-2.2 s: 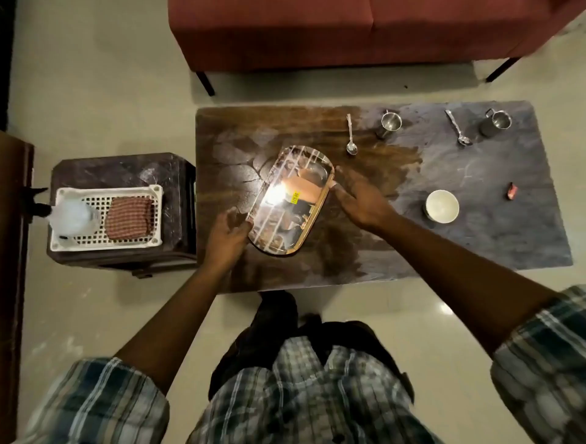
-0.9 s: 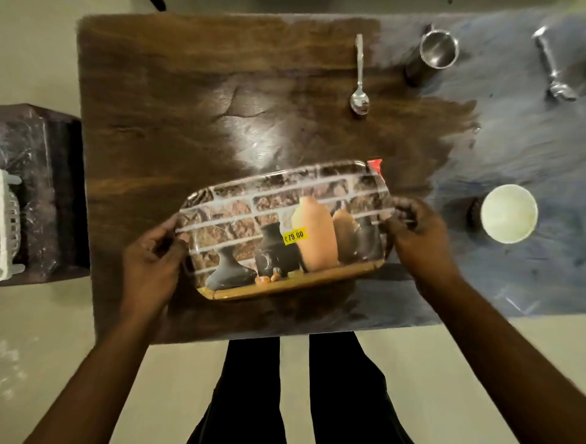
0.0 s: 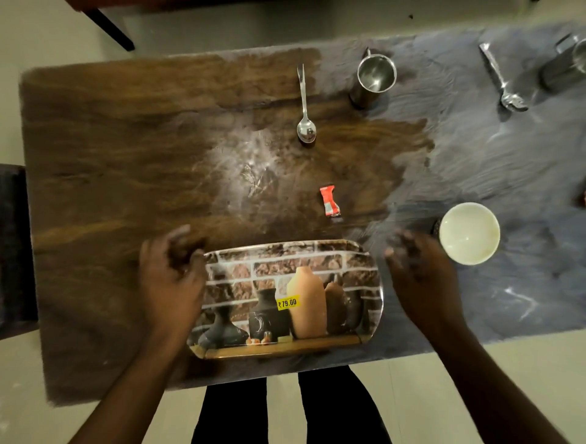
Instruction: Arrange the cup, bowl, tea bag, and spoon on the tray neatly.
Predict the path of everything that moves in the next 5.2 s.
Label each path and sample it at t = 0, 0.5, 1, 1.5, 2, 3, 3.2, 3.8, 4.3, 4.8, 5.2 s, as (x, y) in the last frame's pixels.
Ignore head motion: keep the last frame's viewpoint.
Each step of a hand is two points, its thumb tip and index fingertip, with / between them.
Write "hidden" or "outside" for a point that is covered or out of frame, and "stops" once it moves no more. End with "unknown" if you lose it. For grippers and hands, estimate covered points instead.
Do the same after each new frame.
small steel cup: (374, 78) (374, 78) (385, 96) (253, 280) (213, 287) (210, 282) stops
small steel cup: (568, 66) (568, 66) (568, 66) (568, 66) (568, 66) (568, 66) (568, 66) (575, 62) (568, 59) (329, 254) (269, 282)
left hand: (199, 259)/(190, 231) (362, 119)/(356, 107) (383, 107)/(373, 91) (234, 283)/(228, 269) (195, 284)/(197, 273) (277, 219)/(267, 192) (386, 184)/(382, 160) (543, 98)/(547, 82) (503, 96)/(498, 80) (316, 268)/(310, 246) (263, 309)/(255, 295)
right hand: (388, 252)/(394, 234) (382, 65)/(353, 47) (396, 82)/(394, 82) (256, 289)/(266, 286) (217, 301)/(211, 287) (363, 223)/(363, 207) (504, 162)/(498, 149) (567, 72)/outside (539, 80)/(576, 47) (334, 280)/(316, 233) (285, 297)/(256, 264)

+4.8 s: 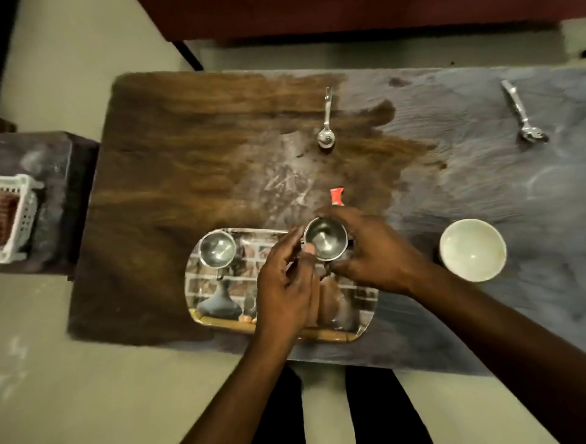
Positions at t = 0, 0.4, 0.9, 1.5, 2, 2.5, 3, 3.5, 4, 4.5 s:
small steel cup: (325, 239) (268, 261) (267, 255) (262, 253) stops
white bowl: (472, 250) (472, 250) (472, 250) (472, 250) (468, 250) (419, 274) (239, 322) (236, 311) (236, 308) (232, 308)
left hand: (309, 245)/(307, 226) (257, 282)/(254, 270) (264, 274)/(259, 267) (297, 294)/(277, 284) (447, 248)/(436, 228) (380, 272)/(391, 253) (208, 320)/(211, 306) (211, 305)/(215, 289) (208, 307)/(201, 286) (317, 267)/(326, 258)
right hand: (326, 264)/(316, 218) (281, 278)/(261, 243) (281, 267)/(261, 235) (333, 260)/(329, 210) (503, 251)/(504, 239) (441, 280)/(436, 267) (266, 321)/(264, 300) (258, 311)/(248, 304) (260, 310)/(268, 292) (403, 289)/(404, 278)

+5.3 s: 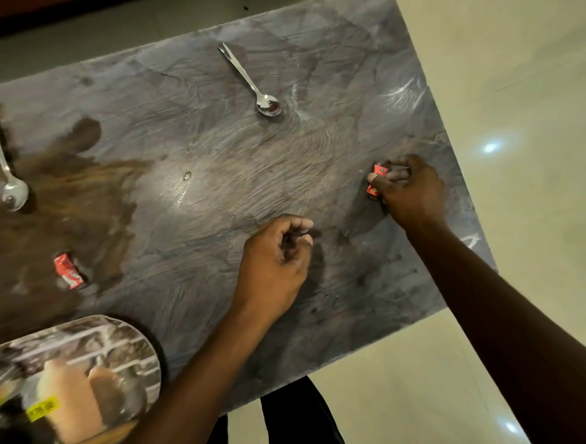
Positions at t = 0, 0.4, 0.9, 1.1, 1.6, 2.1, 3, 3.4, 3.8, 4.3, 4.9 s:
red tea sachet: (376, 180) (284, 210) (72, 376) (65, 366) (61, 363) stops
red tea sachet: (69, 271) (69, 271) (69, 271) (69, 271) (69, 271) (61, 268) (90, 360) (93, 369) (94, 353) (90, 353) (85, 357)
steel spoon: (9, 179) (9, 179) (9, 179) (9, 179) (9, 179) (9, 179) (9, 179) (9, 179) (9, 179) (9, 179) outside
left hand: (304, 238)/(308, 226) (237, 256)/(236, 237) (71, 400)/(83, 393) (68, 388)/(78, 380) (68, 377)/(74, 378) (77, 385)/(54, 412) (88, 378)/(76, 355) (93, 393)/(93, 377) (105, 367)/(112, 368) (103, 369)/(113, 374) (45, 381)/(61, 387)
right hand: (370, 177)/(387, 165) (278, 213)/(281, 206) (78, 370)/(82, 352) (70, 361)/(66, 348) (59, 357)/(64, 343) (53, 285)/(69, 265) (94, 370)/(92, 342) (89, 354)/(84, 358) (97, 336)/(93, 335) (98, 330)/(93, 328) outside

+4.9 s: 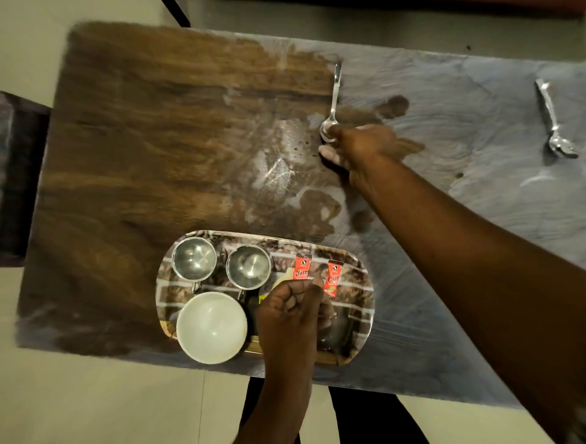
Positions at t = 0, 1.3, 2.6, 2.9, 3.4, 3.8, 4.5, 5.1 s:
steel spoon: (333, 106) (312, 314) stops
steel spoon: (554, 123) (554, 123) (567, 121) (550, 122) (370, 302) (304, 342) (311, 343) (315, 354)
left hand: (314, 283)/(319, 295) (301, 310)/(302, 314) (405, 231)/(408, 240) (444, 213)/(445, 219) (338, 311)/(342, 311) (286, 336)/(294, 342) (295, 337)/(298, 346) (300, 319)/(301, 329)
right hand: (323, 129)/(330, 134) (352, 318)/(351, 315) (585, 153)/(584, 170) (559, 149)/(555, 156) (407, 315)/(411, 318) (343, 348)/(344, 358) (346, 317)/(353, 312) (330, 278)/(321, 266)

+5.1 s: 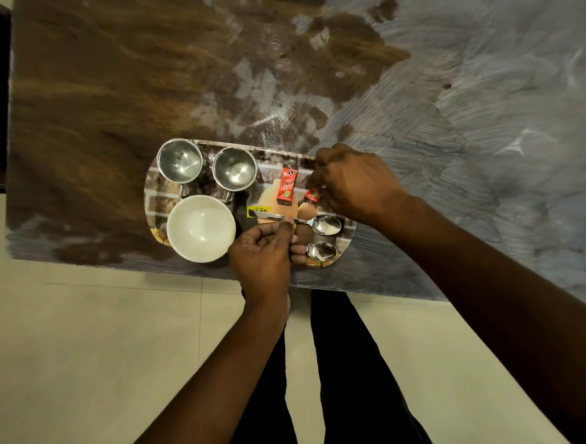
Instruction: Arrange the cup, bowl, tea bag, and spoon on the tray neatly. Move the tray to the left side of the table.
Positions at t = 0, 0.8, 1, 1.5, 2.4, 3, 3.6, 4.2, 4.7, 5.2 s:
printed serving tray: (251, 204) (251, 204) (251, 204) (244, 206) outside outside (49, 71) (67, 86) (71, 82) (71, 82)
red tea sachet: (313, 194) (44, 19) stops
left hand: (287, 222)/(287, 231) (123, 188)/(111, 180) (141, 183)/(138, 170) (133, 199)/(134, 186) outside outside (40, 195)/(30, 193) (59, 207)/(53, 203) outside outside
right hand: (315, 184)/(308, 175) (369, 198)/(370, 196) (360, 213)/(360, 212) (356, 210)/(350, 202) outside outside outside outside outside outside

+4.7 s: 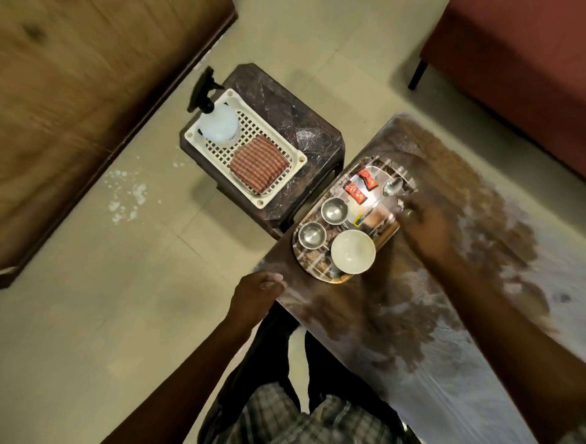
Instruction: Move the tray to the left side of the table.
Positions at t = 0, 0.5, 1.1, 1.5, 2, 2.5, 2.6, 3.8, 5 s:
spray bottle with black nozzle: (216, 119) (216, 119) (216, 119) (216, 119) (217, 103) (182, 108) (199, 176) outside outside
red checkered cloth: (258, 164) (258, 164) (258, 164) (255, 159) (257, 156) (274, 231) (290, 309) outside outside
left hand: (284, 286)/(284, 283) (161, 245)/(167, 242) (158, 138)/(159, 121) (200, 135)/(203, 86) (223, 89)/(237, 76) (218, 94)/(212, 99) (241, 174)/(230, 179) outside outside
right hand: (395, 214)/(395, 204) (304, 303)/(302, 289) (224, 179)/(234, 164) (250, 162)/(267, 145) (239, 158)/(251, 159) (256, 233)/(289, 229) (272, 309)/(308, 300) outside outside

